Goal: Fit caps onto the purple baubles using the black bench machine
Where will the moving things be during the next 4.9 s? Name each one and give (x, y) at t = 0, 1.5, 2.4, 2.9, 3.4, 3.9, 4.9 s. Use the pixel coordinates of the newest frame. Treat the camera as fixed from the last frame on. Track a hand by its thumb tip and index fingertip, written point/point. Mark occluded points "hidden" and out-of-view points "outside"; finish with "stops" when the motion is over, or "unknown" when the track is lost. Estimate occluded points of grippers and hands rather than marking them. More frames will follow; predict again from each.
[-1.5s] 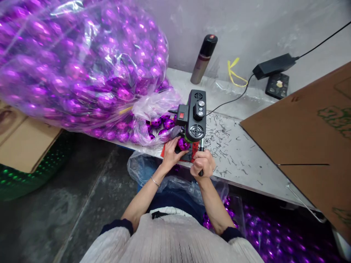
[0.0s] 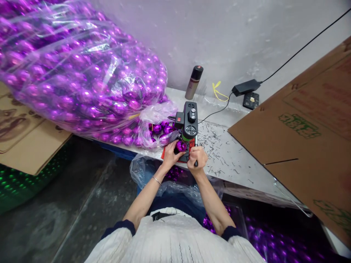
purple bauble: (182, 146) (177, 170) hidden hidden hidden hidden hidden
purple bauble: hidden (167, 128) (169, 127) (174, 140) (181, 143) stops
left hand: (184, 151)/(179, 141) (176, 169)/(176, 164) (173, 129)/(165, 124) (172, 145)/(168, 137) (183, 152)/(177, 141) stops

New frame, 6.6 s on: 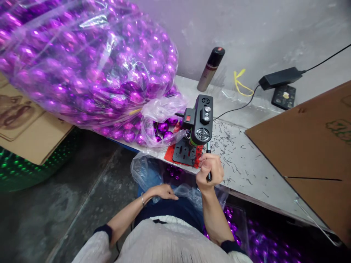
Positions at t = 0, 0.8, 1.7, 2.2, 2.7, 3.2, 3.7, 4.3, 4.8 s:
black bench machine lever: (209, 166) (208, 166) (211, 166) (216, 165) (214, 166) (204, 167) (208, 167) (204, 168) (218, 163)
purple bauble: (168, 137) (172, 134) (178, 149) (185, 146) (187, 147) (187, 147) (188, 147) (187, 147) (187, 152)
left hand: (178, 197)/(174, 198) (175, 135)/(171, 127) (181, 151)/(175, 141) (190, 153)/(183, 139) (191, 155)/(186, 140) (191, 155)/(186, 141) (191, 156)/(186, 141) (191, 156)/(186, 141) (190, 164)/(186, 147)
right hand: (204, 161)/(198, 168) (204, 161)/(198, 168) (207, 158)/(200, 166) (211, 156)/(203, 164) (208, 158)/(202, 165) (201, 165)/(195, 168) (204, 164)/(198, 168) (202, 167)/(195, 168) (212, 155)/(204, 164)

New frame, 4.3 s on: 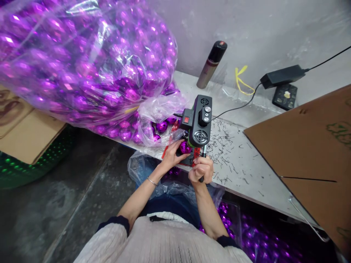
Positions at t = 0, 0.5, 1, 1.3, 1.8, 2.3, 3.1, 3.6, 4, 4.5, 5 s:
black bench machine lever: (202, 169) (216, 166) (209, 168) (207, 167) (211, 167) (215, 165) (213, 167) (205, 168) (203, 168) (203, 167) (215, 165)
purple bauble: (185, 147) (185, 152) (175, 173) hidden hidden hidden hidden hidden hidden hidden hidden
purple bauble: (162, 126) (162, 126) (162, 126) (162, 125) (170, 143) (180, 150) (186, 149) (185, 147) (185, 147) (186, 146) (184, 161)
left hand: (189, 155)/(185, 140) (188, 163)/(184, 146) (175, 159)/(178, 152) (161, 131)/(169, 123) (173, 146)/(170, 132) (184, 156)/(177, 142) (188, 157)/(184, 142) (189, 153)/(185, 140) (189, 153)/(185, 140) (188, 154)/(185, 140) (185, 168)/(185, 154)
right hand: (200, 168)/(193, 169) (211, 158)/(202, 167) (204, 161)/(198, 168) (203, 162)/(196, 169) (207, 160)/(200, 167) (210, 157)/(202, 164) (208, 159)/(201, 166) (202, 164)/(195, 168) (200, 167)/(193, 168) (199, 167)/(193, 168) (210, 158)/(202, 166)

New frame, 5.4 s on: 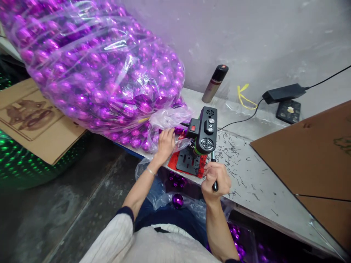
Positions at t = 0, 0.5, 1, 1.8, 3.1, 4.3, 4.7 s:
purple bauble: (178, 131) (177, 133) (184, 157) (192, 156) (192, 156) hidden hidden
left hand: (175, 137)/(177, 132) (179, 135)/(176, 129) (188, 163)/(180, 148) (194, 165)/(191, 150) (194, 165)/(191, 150) (178, 135)/(178, 128) (177, 129)/(176, 124)

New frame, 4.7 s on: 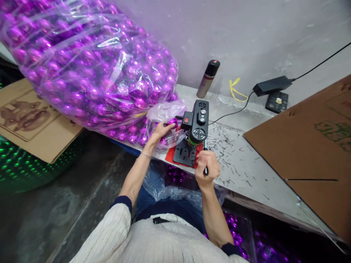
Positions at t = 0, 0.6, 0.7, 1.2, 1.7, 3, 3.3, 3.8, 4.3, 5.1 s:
black bench machine lever: (206, 162) (206, 163) (206, 162) (207, 163) (206, 163) (200, 165) (209, 162) (205, 163) (204, 163) (212, 159)
purple bauble: (172, 123) (179, 148) (182, 148) (188, 151) (187, 150) (189, 151) (185, 161) hidden hidden hidden
purple bauble: (163, 141) (163, 141) (163, 141) (163, 141) (163, 141) (163, 141) (163, 141) (165, 140) (167, 140) (176, 148)
left hand: (173, 123)/(172, 119) (182, 152)/(177, 142) (185, 153)/(179, 143) (190, 156)/(186, 144) (191, 156)/(187, 142) (191, 155)/(187, 143) (185, 168)/(185, 156) (164, 143)/(170, 138) (163, 144)/(170, 136) (175, 148)/(174, 144)
right hand: (202, 157)/(196, 163) (202, 157)/(196, 163) (202, 157)/(196, 163) (202, 158)/(197, 163) (202, 158)/(196, 163) (199, 164)/(193, 166) (203, 157)/(198, 163) (201, 159)/(196, 165) (201, 159)/(195, 165) (207, 152)/(202, 160)

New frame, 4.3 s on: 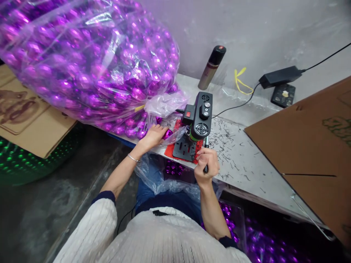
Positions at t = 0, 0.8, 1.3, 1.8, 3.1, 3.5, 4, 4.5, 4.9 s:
black bench machine lever: (206, 159) (215, 155) (213, 157) (207, 160) (211, 159) (207, 159) (206, 159) (207, 160) (210, 158)
purple bauble: (166, 134) (175, 142) (187, 143) (188, 143) (187, 148) (181, 172) hidden hidden hidden
purple bauble: hidden hidden hidden hidden hidden hidden hidden (167, 137) (182, 146)
left hand: (162, 138)/(169, 129) (175, 142)/(174, 138) (190, 151)/(185, 137) (192, 150)/(187, 137) (189, 156)/(185, 142) (184, 179)/(185, 167) (162, 118)/(166, 114) (169, 138)/(168, 129) (185, 152)/(180, 139)
right hand: (202, 155)/(196, 161) (210, 148)/(203, 157) (208, 150)/(201, 157) (204, 155)/(197, 160) (206, 154)/(198, 159) (203, 155)/(197, 160) (204, 155)/(196, 161) (203, 155)/(197, 160) (205, 152)/(199, 160)

